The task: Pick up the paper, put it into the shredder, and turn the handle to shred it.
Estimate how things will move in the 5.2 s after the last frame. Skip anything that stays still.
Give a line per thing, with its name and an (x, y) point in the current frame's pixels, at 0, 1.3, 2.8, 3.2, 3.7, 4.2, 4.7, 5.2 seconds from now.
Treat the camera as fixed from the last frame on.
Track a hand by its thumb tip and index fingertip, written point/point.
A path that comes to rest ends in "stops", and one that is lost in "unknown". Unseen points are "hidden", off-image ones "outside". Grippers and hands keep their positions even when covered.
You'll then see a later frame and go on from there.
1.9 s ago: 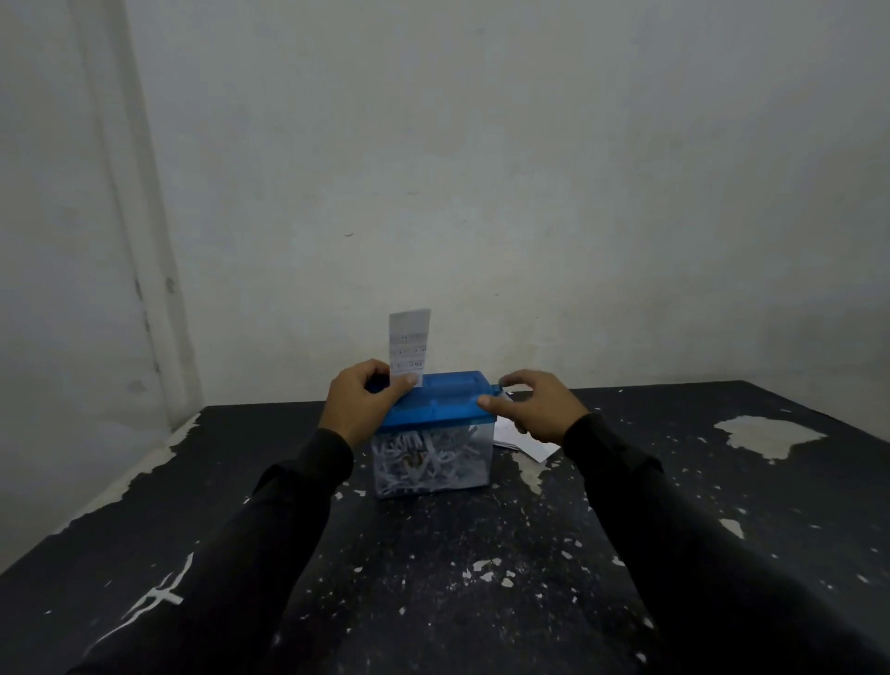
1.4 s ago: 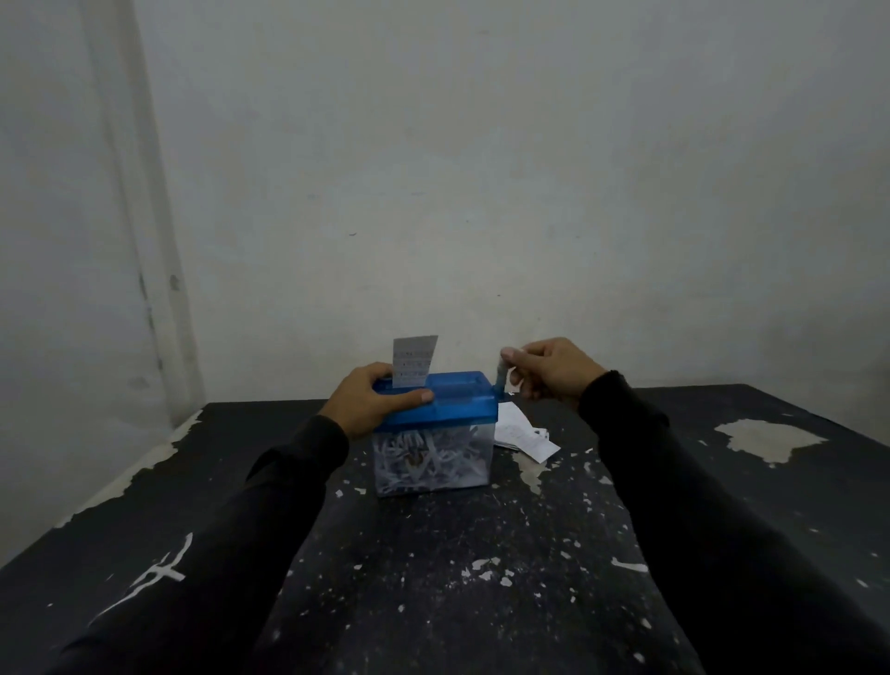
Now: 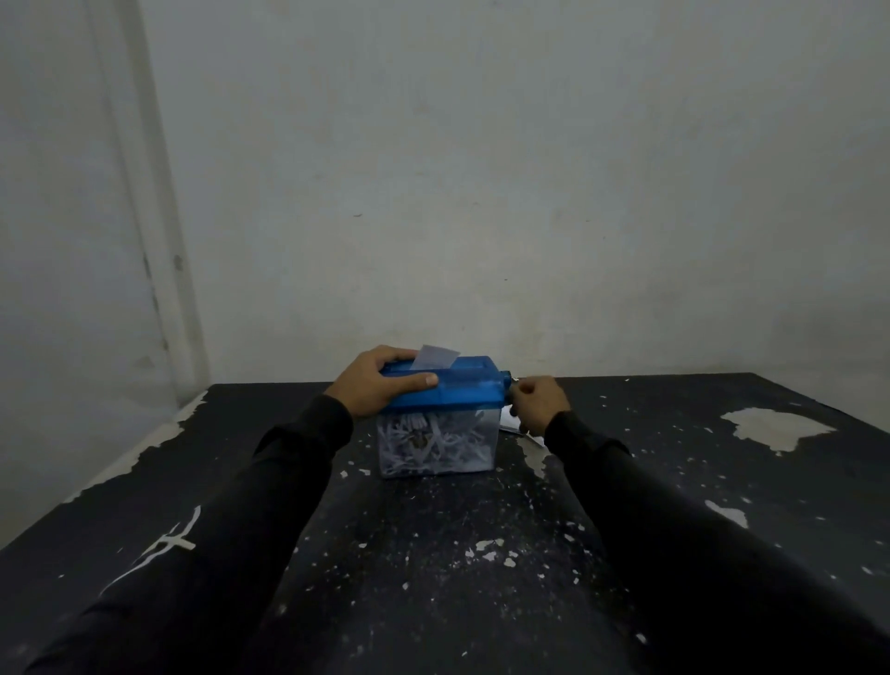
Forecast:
white paper strip with brown mark: hidden hidden hidden hidden (540, 404) (535, 425) (538, 415) (527, 372)
shredder crank handle: (512, 388) (510, 410) (497, 414) stops
left hand: (439, 379)/(427, 361) (423, 376)/(411, 359) (414, 377)/(400, 360) (414, 377)/(399, 361) (407, 378)/(399, 362) (407, 377)/(399, 362) (416, 377)/(401, 362) (415, 376)/(405, 355)
right hand: (511, 386)/(506, 402) (524, 390)/(533, 424) (566, 424)/(563, 424) (530, 433)/(553, 424) (564, 436)/(567, 416) (544, 429)/(561, 425) (575, 423)/(569, 413) (557, 366)/(554, 357)

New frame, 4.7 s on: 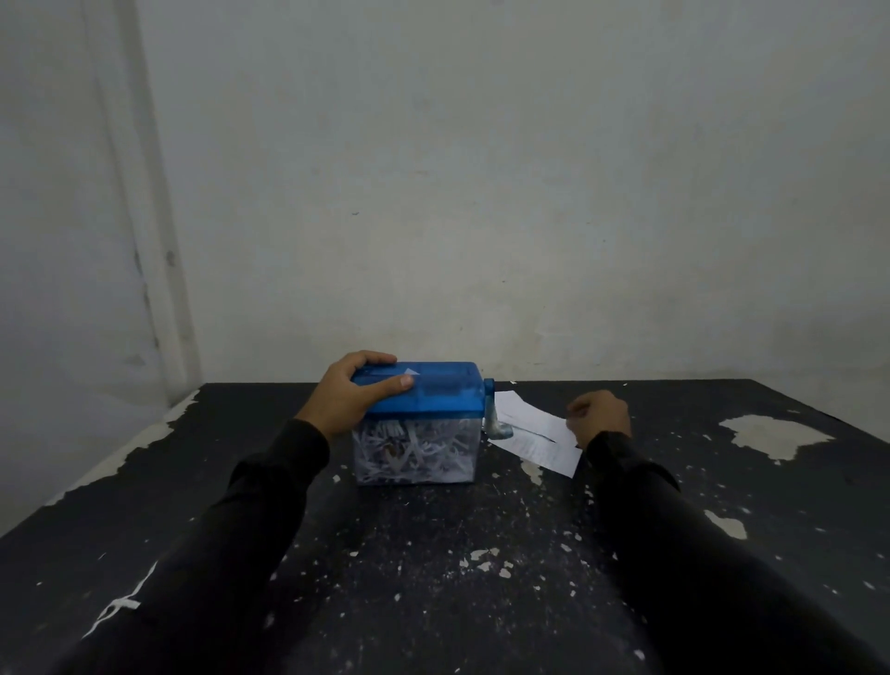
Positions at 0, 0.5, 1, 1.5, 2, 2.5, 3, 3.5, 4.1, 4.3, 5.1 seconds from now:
white paper strip with brown mark: (535, 419) (523, 373) (455, 324) (409, 285) (388, 307) (384, 317) (397, 316) (396, 325) (399, 352) stops
shredder crank handle: (494, 419) (494, 419) (494, 419) (494, 419) (494, 419) (494, 419) (494, 419) (492, 414) (496, 407) (503, 395) (498, 391)
left hand: (411, 379)/(397, 363) (411, 378)/(401, 356) (434, 338)/(434, 300) (408, 316)/(408, 309) (391, 334)/(394, 333) (390, 348)/(392, 348) (394, 353)/(393, 362) (393, 359)/(391, 365) (427, 375)/(409, 363) (426, 375)/(409, 360) (429, 384)/(412, 367)
right hand: (572, 427)/(567, 417) (555, 369)/(553, 360) (493, 319)/(491, 308) (432, 310)/(431, 319) (413, 336)/(416, 322) (436, 351)/(459, 345) (450, 387)/(477, 398) (460, 401)/(476, 369) (494, 432)/(486, 389) (499, 400)/(490, 390) (496, 382)/(498, 407)

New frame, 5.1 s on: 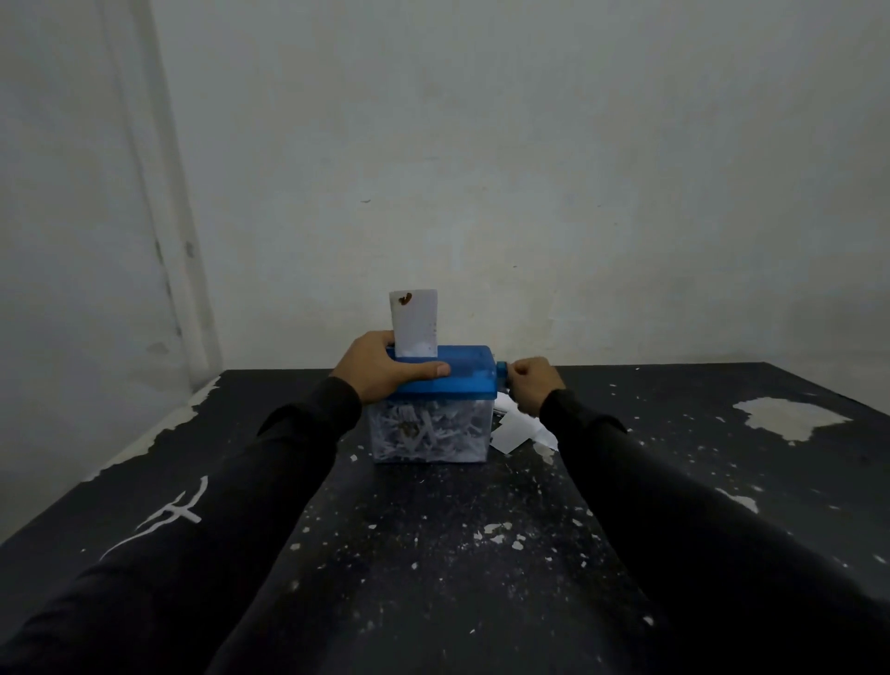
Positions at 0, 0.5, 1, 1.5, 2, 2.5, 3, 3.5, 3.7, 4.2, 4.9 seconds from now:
white paper strip with handwriting: hidden hidden hidden hidden hidden hidden hidden (555, 435) (557, 431) (570, 429) (591, 374)
shredder crank handle: (509, 374) (507, 367) (500, 356) (505, 398) (506, 347) (499, 354) (504, 393) stops
left hand: (441, 366)/(424, 350) (442, 366)/(424, 351) (443, 368)/(423, 356) (445, 367)/(417, 368) (440, 368)/(421, 347) stops
right hand: (507, 365)/(509, 389) (522, 355)/(516, 376) (497, 323)/(505, 346) (516, 385)/(509, 424) (511, 307)/(502, 354) (500, 317)/(510, 343) (515, 389)/(516, 420) (537, 426)/(563, 438) (528, 435)/(568, 436) (569, 413)/(570, 419) (595, 377)/(592, 367)

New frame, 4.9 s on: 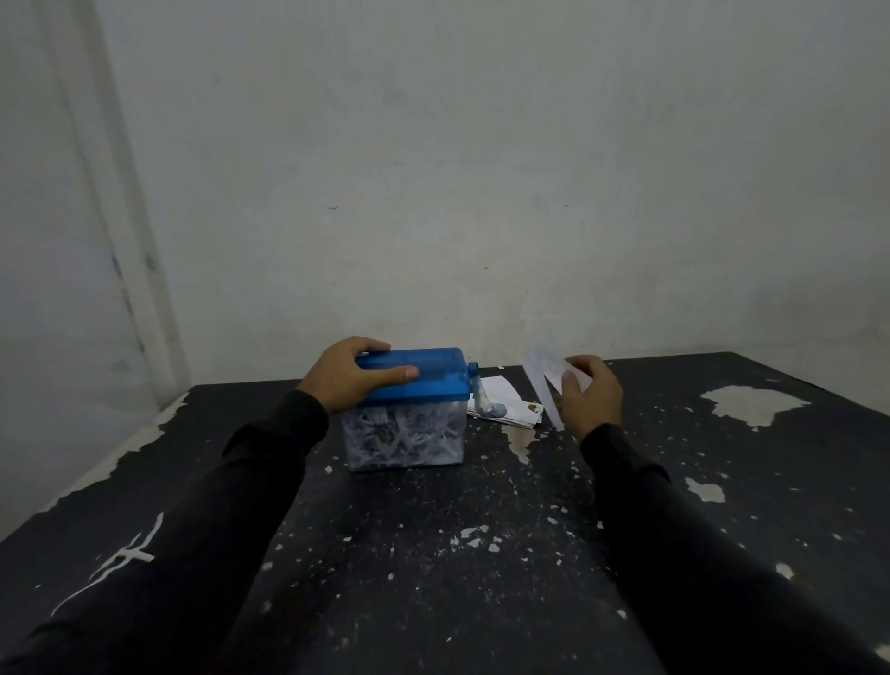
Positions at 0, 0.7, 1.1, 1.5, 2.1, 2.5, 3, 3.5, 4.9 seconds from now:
white paper strip with handwriting: (562, 373) (439, 319) (388, 310) (378, 316) (383, 322) (386, 341) (386, 341) (386, 341) hidden
shredder crank handle: (484, 398) (484, 398) (484, 398) (480, 395) (479, 354) (482, 372) (487, 377) (480, 365) (483, 396)
left hand: (411, 369)/(392, 349) (402, 326)/(399, 299) (376, 338)/(378, 340) (374, 348)/(376, 352) (377, 355)/(377, 366) (406, 374)/(391, 354) (409, 382)/(389, 353) (410, 386)/(388, 359) (407, 384)/(390, 351)
right hand: (567, 376)/(564, 366) (454, 308)/(454, 288) (417, 303)/(436, 292) (468, 431)/(456, 356) (466, 313)/(475, 357) (471, 347)/(478, 370) (502, 370)/(496, 395) (478, 349)/(483, 364) (492, 391)/(506, 421)

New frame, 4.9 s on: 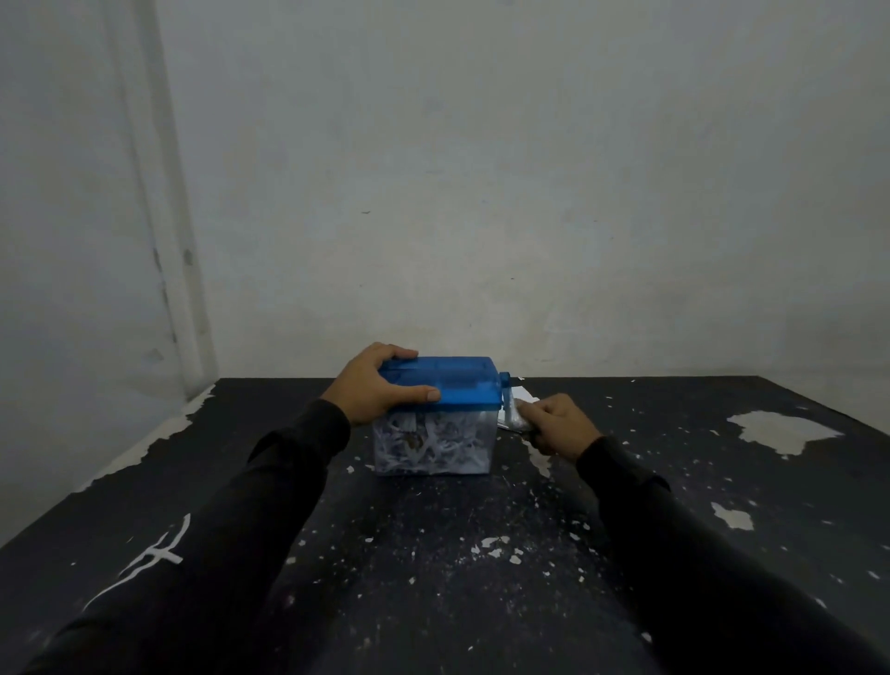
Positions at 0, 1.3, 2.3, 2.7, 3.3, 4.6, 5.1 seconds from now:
white paper strip with torn corner: hidden (465, 326) (417, 323) (417, 323) (419, 324) (417, 349) (417, 349)
shredder crank handle: (509, 406) (515, 411) (515, 411) (512, 400) (515, 359) (517, 358) (518, 378)
left hand: (435, 389)/(417, 356) (433, 341)/(421, 314) (412, 343)/(411, 347) (411, 342)/(410, 349) (418, 355)/(418, 347) (448, 390)/(427, 353) (450, 389)/(426, 349)
right hand: (516, 402)/(529, 433) (497, 310)/(493, 312) (479, 380)/(499, 377) (493, 423)/(505, 388) (504, 319)/(511, 365) (524, 335)/(516, 354) (518, 364)/(519, 377)

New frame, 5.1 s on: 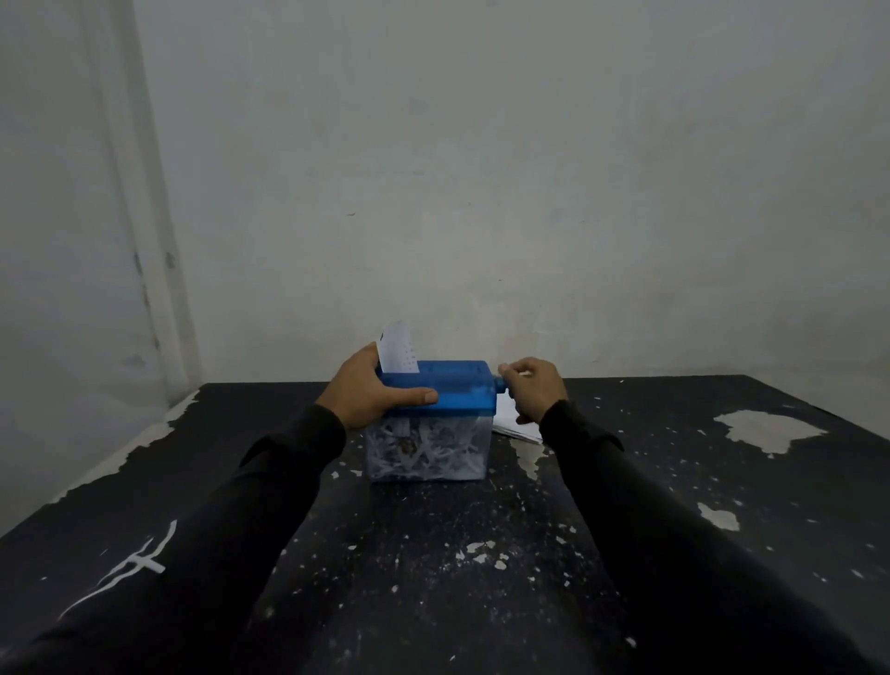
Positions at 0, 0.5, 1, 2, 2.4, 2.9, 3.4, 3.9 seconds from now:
white paper slip with brown mark: (516, 419) (516, 419) (516, 419) (516, 419) (516, 419) (534, 416) (542, 408) (538, 419)
shredder crank handle: (505, 380) (508, 392) (499, 367) (502, 375) (503, 408) stops
left hand: (434, 392)/(411, 352) (435, 395)/(404, 371) (433, 398)/(409, 368) stops
right hand: (504, 366)/(505, 380) (523, 391)/(519, 418) (499, 335)/(505, 354) (499, 357)/(506, 365) (533, 416)/(551, 426) (545, 429)/(551, 434) (568, 422)/(566, 423) (546, 429)/(563, 411)

